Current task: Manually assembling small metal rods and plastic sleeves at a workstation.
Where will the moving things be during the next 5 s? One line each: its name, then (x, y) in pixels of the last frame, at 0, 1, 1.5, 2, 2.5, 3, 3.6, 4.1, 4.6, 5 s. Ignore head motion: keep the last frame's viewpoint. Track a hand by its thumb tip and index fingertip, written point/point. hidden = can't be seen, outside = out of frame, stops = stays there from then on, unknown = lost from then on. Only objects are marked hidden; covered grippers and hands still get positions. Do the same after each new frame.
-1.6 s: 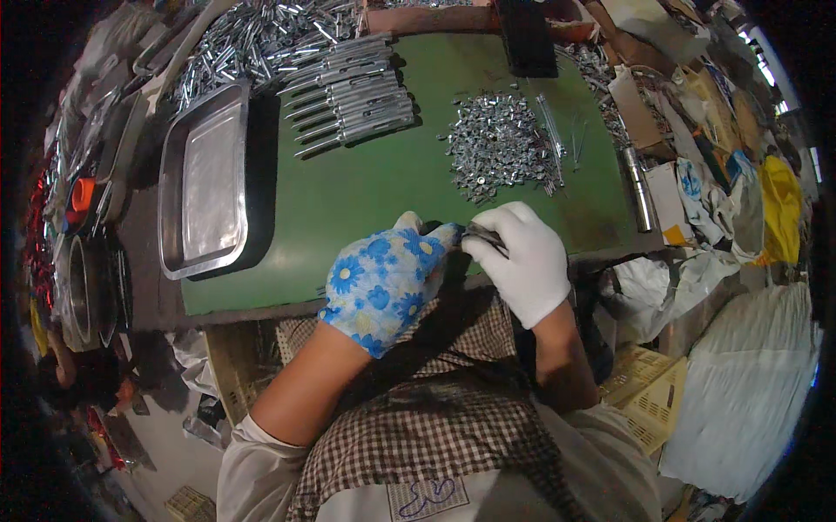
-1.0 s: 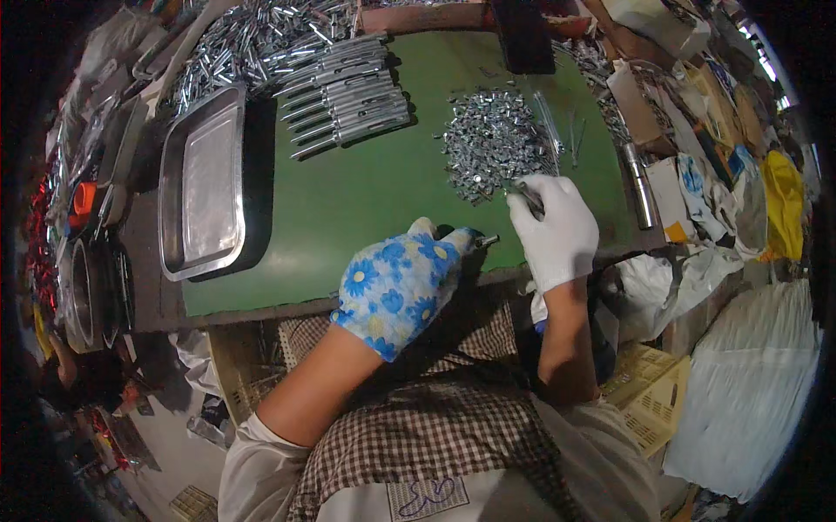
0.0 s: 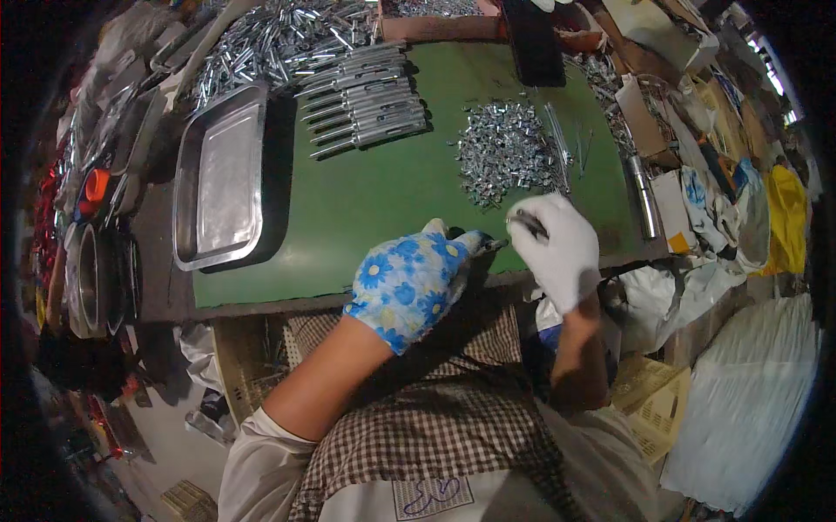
small dark metal hand tool: (533, 224) (538, 226) (541, 226) (545, 226) (548, 226) (540, 237) (507, 229) (492, 236) (503, 236) (519, 235)
metal rod with sleeve: (371, 138) (371, 138) (371, 138) (371, 138) (371, 138) (386, 161) (422, 252) (429, 255) (428, 254) (434, 249)
left hand: (456, 271)/(465, 243) (480, 248)/(492, 231) (481, 248)/(486, 236) (484, 244)/(478, 237) (324, 275)/(320, 235) (389, 171)/(384, 154) (420, 269)/(447, 210) (429, 269)/(454, 204) (420, 272)/(444, 222) (423, 271)/(447, 222)
right hand: (518, 223)/(519, 210) (512, 229)/(523, 217) (574, 193)/(549, 213) (580, 195)/(555, 224) (569, 197)/(538, 180) (532, 212)/(504, 201) (477, 231)/(469, 243) (475, 239)/(474, 254) (475, 245)/(474, 252) (482, 242)/(482, 228)

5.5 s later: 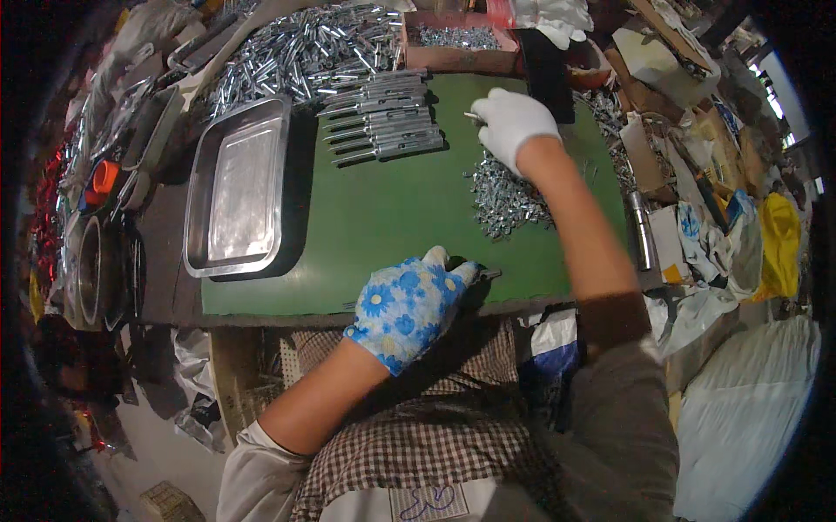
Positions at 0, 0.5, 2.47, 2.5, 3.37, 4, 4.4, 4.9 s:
small dark metal hand tool: (520, 252) (513, 240) (512, 282) (511, 283) (547, 266) (549, 256) (543, 259) (515, 256)
metal rod with sleeve: (465, 277) (468, 276) (488, 279) (487, 280) (481, 282) hidden hidden hidden
metal rod with sleeve: (391, 153) (391, 153) (391, 153) (391, 153) (391, 153) (391, 153) (392, 148) (457, 262)
left hand: (443, 291)/(460, 271) (448, 297)/(464, 268) (464, 298)/(481, 270) (463, 298)/(481, 270) (475, 294)/(481, 271) (295, 347)/(291, 310) (413, 155)/(404, 140) (438, 270)/(453, 241)
right hand: (487, 130)/(487, 118) (493, 243)/(490, 228) (502, 284)/(513, 278) (501, 283)/(513, 277) (560, 235)/(535, 276) (563, 223)/(536, 208) (551, 232)/(523, 223) (509, 257)/(486, 246)

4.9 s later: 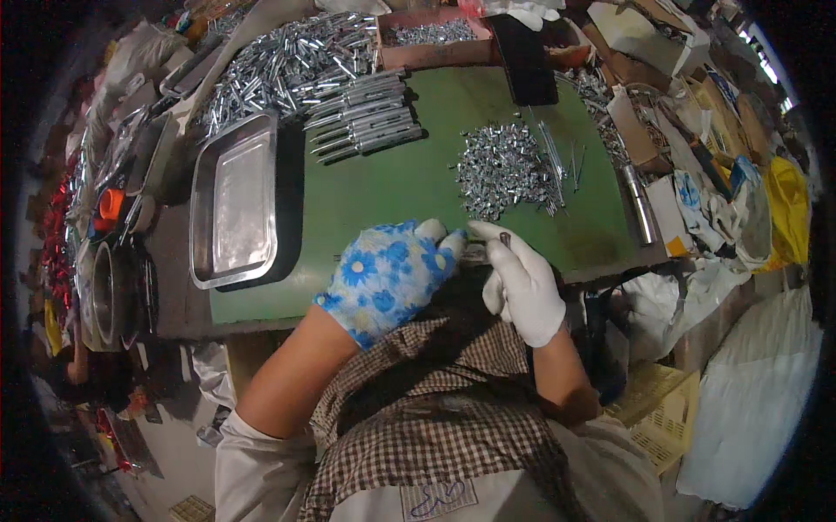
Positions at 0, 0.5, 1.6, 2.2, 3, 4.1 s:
small dark metal hand tool: (506, 243) (512, 252) (515, 169) (502, 270) (552, 206) (553, 228)
metal rod with sleeve: (447, 253) (443, 270) (471, 266) (470, 269) (479, 266) (481, 267)
left hand: (430, 263)/(442, 233) (431, 291)/(457, 246) (449, 288)/(462, 259) (458, 286)/(468, 259) stops
right hand: (498, 244)/(476, 235) (486, 257)/(483, 260) (507, 176)/(513, 166) (496, 271)/(499, 261) (536, 212)/(541, 203) (564, 200)/(534, 237)

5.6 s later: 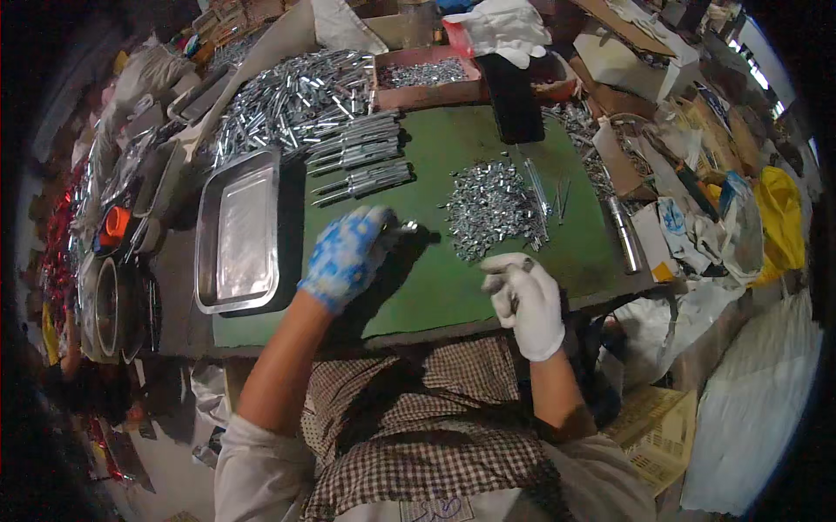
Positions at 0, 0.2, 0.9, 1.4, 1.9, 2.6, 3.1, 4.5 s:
small dark metal hand tool: (522, 274) (484, 273) (522, 276) (517, 257) (514, 269) (494, 292) (500, 274) hidden
metal rod with sleeve: (389, 231) (429, 276) (442, 300) (449, 297) (452, 296) (449, 296) (452, 295) (454, 305)
left hand: (389, 236)/(387, 222) (408, 289)/(416, 263) (426, 322)/(443, 286) (431, 317)/(445, 290) (435, 316)/(446, 290) (434, 317)/(446, 291) (437, 317)/(446, 291) (438, 317)/(451, 297)
right hand: (511, 263)/(485, 262) (478, 273)/(459, 264) (497, 273)/(499, 271) (506, 256)/(511, 249) (501, 268)/(499, 256) (481, 291)/(481, 278) (479, 277)/(484, 268) (481, 302)/(484, 296)

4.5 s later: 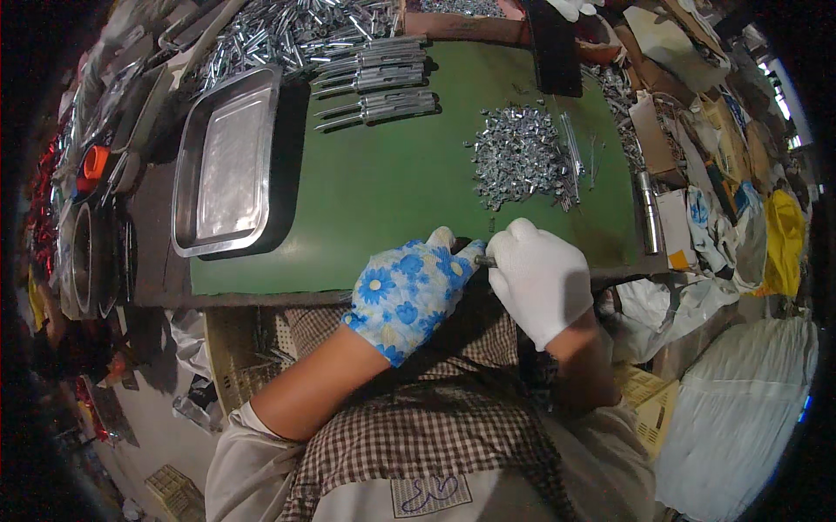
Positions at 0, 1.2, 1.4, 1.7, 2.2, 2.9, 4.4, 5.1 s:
small dark metal hand tool: hidden hidden (554, 217) (548, 225) (562, 222) hidden (518, 242) (545, 213)
metal rod with sleeve: (378, 116) (378, 116) (378, 116) (378, 116) (378, 116) (391, 110) (459, 259) (481, 247)
left hand: (450, 272)/(466, 250) (443, 273)/(464, 245) (442, 275)/(463, 242) (447, 273)/(466, 247) (440, 282)/(443, 249) (419, 112)/(409, 109) (439, 278)/(464, 238) (453, 270)/(471, 237)
right hand: (498, 260)/(502, 253) (499, 236)/(507, 232) (567, 191)/(530, 216) (573, 197)/(533, 239) (584, 196)/(552, 232) (573, 194)/(547, 183) (495, 246)/(493, 248) (537, 209)/(546, 204)

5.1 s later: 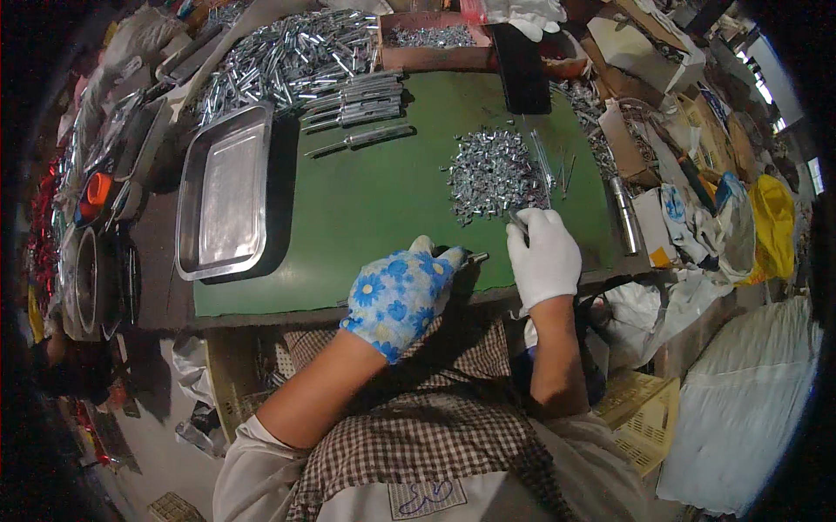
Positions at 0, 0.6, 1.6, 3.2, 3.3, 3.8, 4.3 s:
small dark metal hand tool: (521, 227) (491, 261) (495, 217) (490, 258) (492, 262) (522, 227) hidden
left hand: (436, 287)/(450, 255) (438, 288)/(449, 258) (454, 269)/(457, 259) (441, 284)/(453, 262) (440, 287)/(462, 254) (438, 283)/(450, 258) (433, 280)/(435, 253)
right hand: (513, 225)/(522, 219) (477, 260)/(481, 245) (487, 225)/(488, 208) (479, 263)/(477, 244) (484, 262)/(482, 241) (544, 199)/(514, 238) (523, 221)/(502, 247)

